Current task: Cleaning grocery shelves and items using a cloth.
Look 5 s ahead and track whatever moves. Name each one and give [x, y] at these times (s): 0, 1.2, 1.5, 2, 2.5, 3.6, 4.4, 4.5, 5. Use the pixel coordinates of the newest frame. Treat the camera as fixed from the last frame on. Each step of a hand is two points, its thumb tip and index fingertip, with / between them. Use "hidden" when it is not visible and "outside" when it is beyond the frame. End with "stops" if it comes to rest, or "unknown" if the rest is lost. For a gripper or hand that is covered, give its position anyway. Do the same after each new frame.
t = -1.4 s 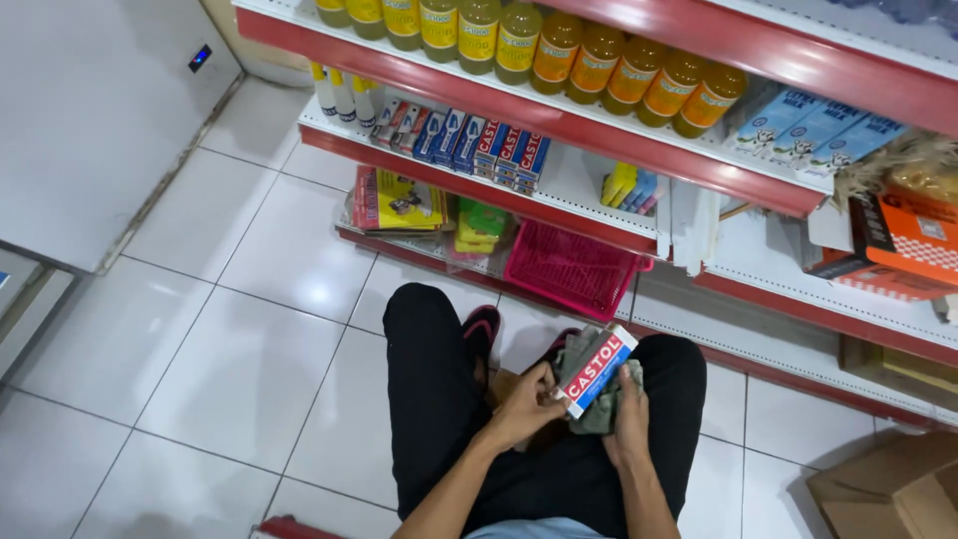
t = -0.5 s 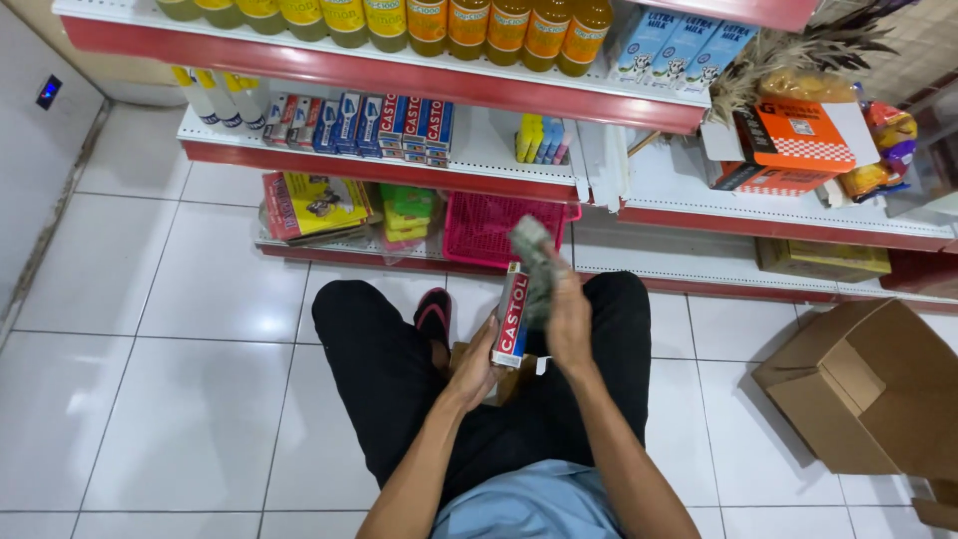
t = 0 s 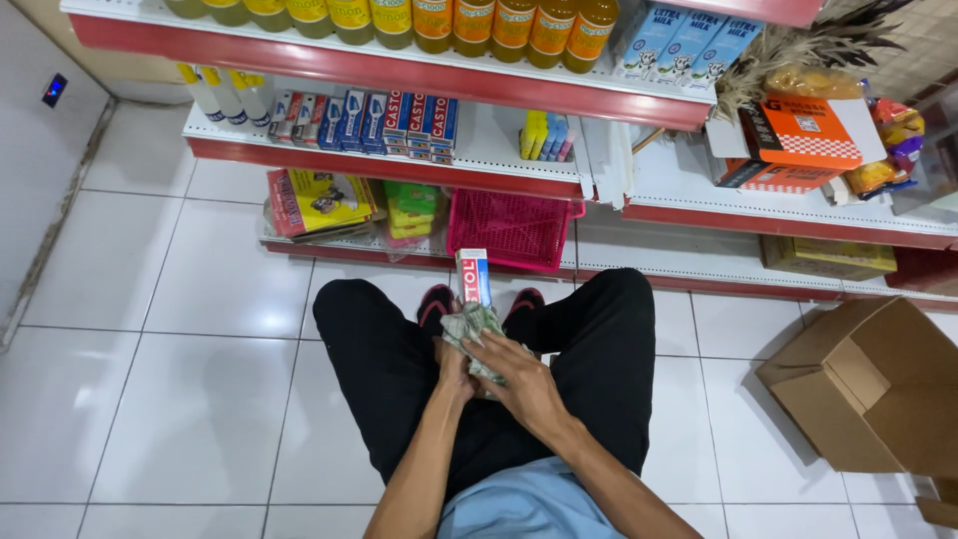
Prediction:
green checkered cloth: [472, 335] [529, 288] [481, 313] [508, 283] [479, 298] [515, 312] [509, 334] stops
red and blue Castol glue box: [474, 292] [484, 313] [461, 296] [490, 318] [481, 274] [486, 299] [469, 240] [469, 225] [470, 210]
left hand: [461, 312]/[482, 310] [475, 306]/[501, 306] [459, 308]/[486, 299] [472, 306]/[497, 300] [463, 299]/[482, 290] [491, 295]/[483, 277] [482, 268]/[451, 232] [479, 252]/[461, 229] [458, 219]/[482, 228]
right hand: [481, 380]/[468, 339] [525, 299]/[526, 268] [478, 357]/[476, 297] [501, 313]/[507, 272] [484, 346]/[470, 296] [504, 311]/[505, 281] [518, 319]/[505, 321] stops

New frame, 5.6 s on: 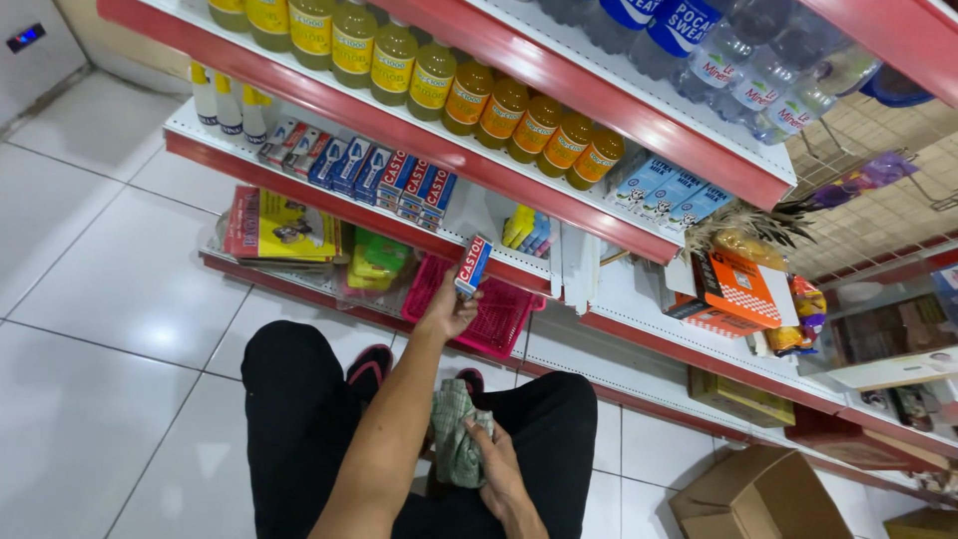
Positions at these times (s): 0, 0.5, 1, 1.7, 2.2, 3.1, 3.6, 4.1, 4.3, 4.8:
green checkered cloth: [457, 433] [444, 433] [436, 416] [436, 425] [434, 418] [440, 414] [484, 354] [475, 356] [449, 369] [452, 354]
red and blue Castol glue box: [473, 265] [482, 239] [476, 227] [475, 217] [482, 216] stops
red and blue Castol glue box: [439, 192] [439, 192] [439, 192] [439, 192] [439, 192] [441, 222] [456, 347] [454, 370] [456, 339] [448, 355]
left hand: [458, 264]/[488, 277] [474, 245]/[484, 251] [480, 259]/[462, 250] [478, 245]/[474, 252] [460, 240]/[444, 248] [438, 236]/[410, 228] [453, 385]/[438, 344] [442, 383]/[453, 373] [428, 365]/[443, 358] [426, 360]/[434, 350]
right hand: [469, 420]/[457, 420] [452, 414]/[441, 415] [444, 399]/[435, 401] [439, 402]/[429, 404] [442, 402]/[433, 403] [453, 402]/[447, 399] [480, 364]/[493, 338] [462, 382]/[480, 344] [436, 407]/[445, 354] [436, 394]/[448, 341]

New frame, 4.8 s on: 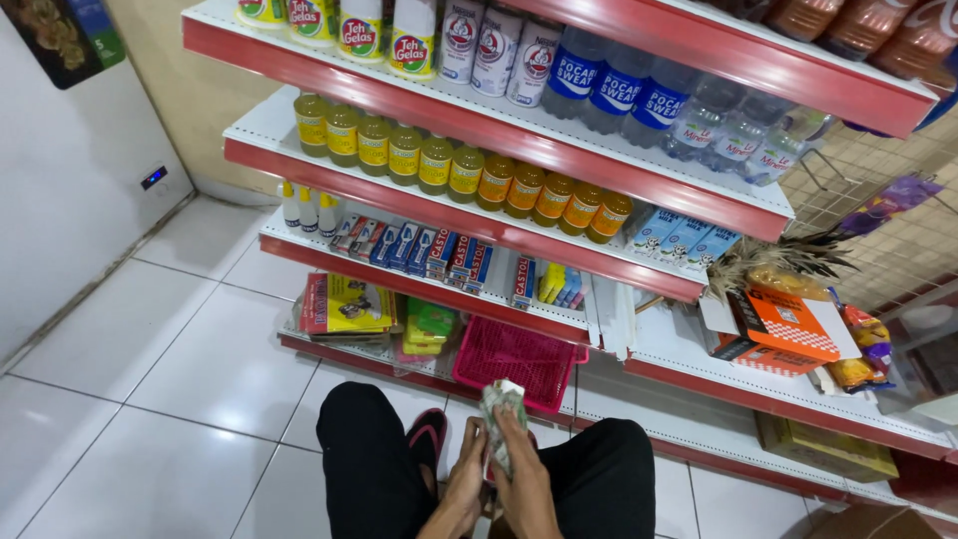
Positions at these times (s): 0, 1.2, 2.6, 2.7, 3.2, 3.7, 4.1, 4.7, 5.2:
green checkered cloth: [503, 419] [513, 424] [487, 446] [485, 451] [471, 454] [525, 414] [505, 458] [511, 504] [556, 433]
red and blue Castol glue box: [498, 427] [497, 437] [484, 423] [489, 420] [480, 418] [503, 450] [493, 431] [492, 430] [510, 454]
left hand: [478, 430]/[485, 420] [484, 432]/[500, 427] [470, 432]/[499, 432] [473, 434]/[499, 434] [467, 425]/[492, 430] [495, 437]/[501, 428] [478, 425]/[488, 408] [479, 423]/[483, 397] [505, 450]/[510, 424]
right hand: [491, 462]/[497, 406] [510, 467]/[506, 414] [503, 500]/[486, 443] [500, 505]/[480, 448] [501, 503]/[473, 451] [524, 451]/[527, 402] [506, 482]/[504, 430] [510, 472]/[502, 455] [558, 428]/[552, 408]

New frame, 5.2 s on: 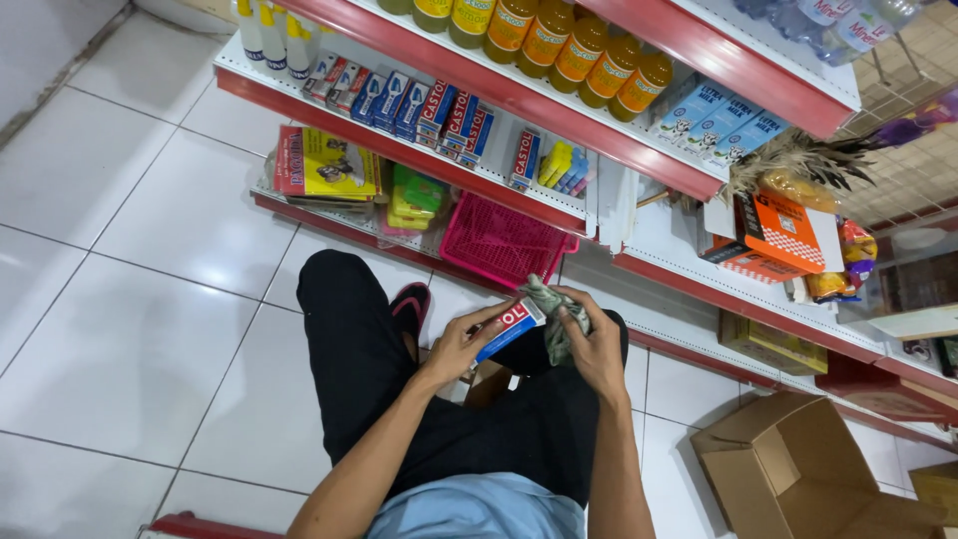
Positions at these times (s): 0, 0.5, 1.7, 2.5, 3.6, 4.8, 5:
green checkered cloth: [558, 314] [505, 367] [611, 366] [605, 370] [608, 366] [483, 313] [501, 297]
red and blue Castol glue box: [506, 329] [485, 302] [529, 138] stops
red and blue Castol glue box: [460, 117] [460, 117] [460, 117] [460, 117] [459, 107] [501, 268] [511, 284]
left hand: [502, 325]/[508, 300] [484, 300]/[484, 277] [520, 153]/[516, 152] [525, 159]/[521, 161] [466, 142]/[455, 108] [474, 309]/[484, 291] [478, 310]/[486, 294]
right hand: [561, 310]/[557, 290] [522, 341]/[510, 334] [638, 362]/[620, 352] [632, 366]/[612, 359] [637, 363]/[616, 355] [485, 338]/[497, 292] [505, 333]/[504, 285]

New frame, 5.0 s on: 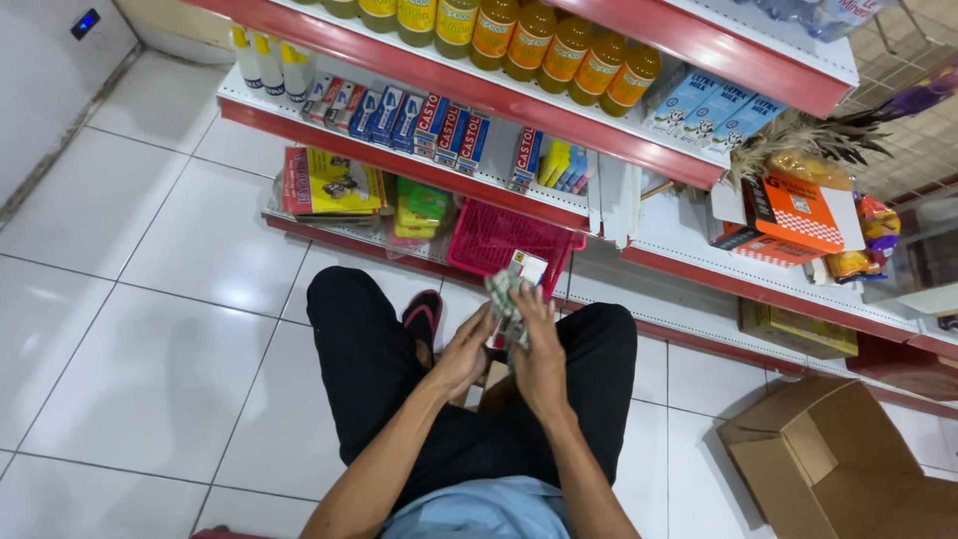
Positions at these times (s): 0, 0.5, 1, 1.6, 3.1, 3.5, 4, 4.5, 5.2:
green checkered cloth: [507, 304] [481, 322] [502, 300] [522, 298] [473, 340] [523, 297] [503, 323] [472, 343] [493, 332]
red and blue Castol glue box: [518, 290] [497, 290] [502, 308] [496, 324] [488, 298] [498, 333] [510, 323] [494, 302] [486, 310]
left hand: [487, 318]/[495, 302] [477, 309]/[493, 295] [475, 305]/[497, 301] [488, 316]/[501, 308] [473, 314]/[481, 306] [496, 326]/[504, 320] [481, 322]/[496, 322] [471, 311]/[491, 313] [468, 309]/[490, 306]
right hand: [514, 340]/[510, 292] [503, 360]/[496, 309] [519, 340]/[513, 294] [527, 336]/[528, 290] [487, 374]/[477, 326] [530, 336]/[530, 288] [511, 362]/[500, 317] [492, 376]/[478, 328] [502, 365]/[496, 319]

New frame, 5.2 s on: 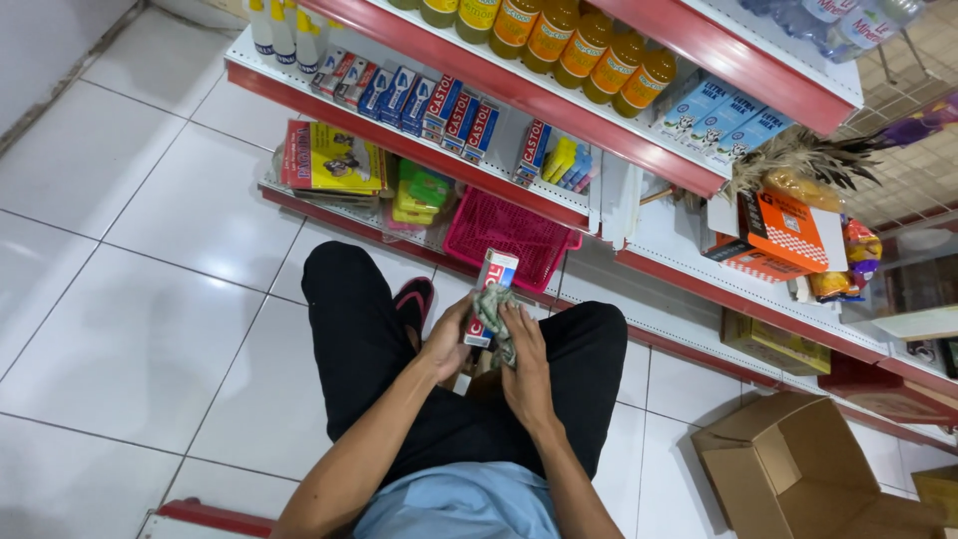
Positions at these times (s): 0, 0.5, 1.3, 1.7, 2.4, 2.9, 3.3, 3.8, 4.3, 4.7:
green checkered cloth: [495, 319] [484, 323] [500, 369] [553, 335] [580, 334] [576, 327] [569, 323] stops
red and blue Castol glue box: [489, 296] [492, 292] [485, 297] [523, 259] [538, 133] [520, 124] stops
left hand: [471, 294]/[493, 293] [476, 294]/[490, 291] [480, 288]/[489, 283] [515, 266]/[513, 254] [532, 135]/[531, 131] [514, 130]/[510, 129] [512, 143]/[505, 136] [499, 161]/[494, 142] [501, 156]/[497, 141] [507, 150]/[500, 135]
right hand: [502, 353]/[500, 306] [496, 358]/[492, 309] [489, 350]/[498, 328] [556, 325]/[551, 319] [601, 323]/[592, 309] [594, 316]/[584, 306] [588, 311]/[577, 303] [585, 310]/[575, 302] stops

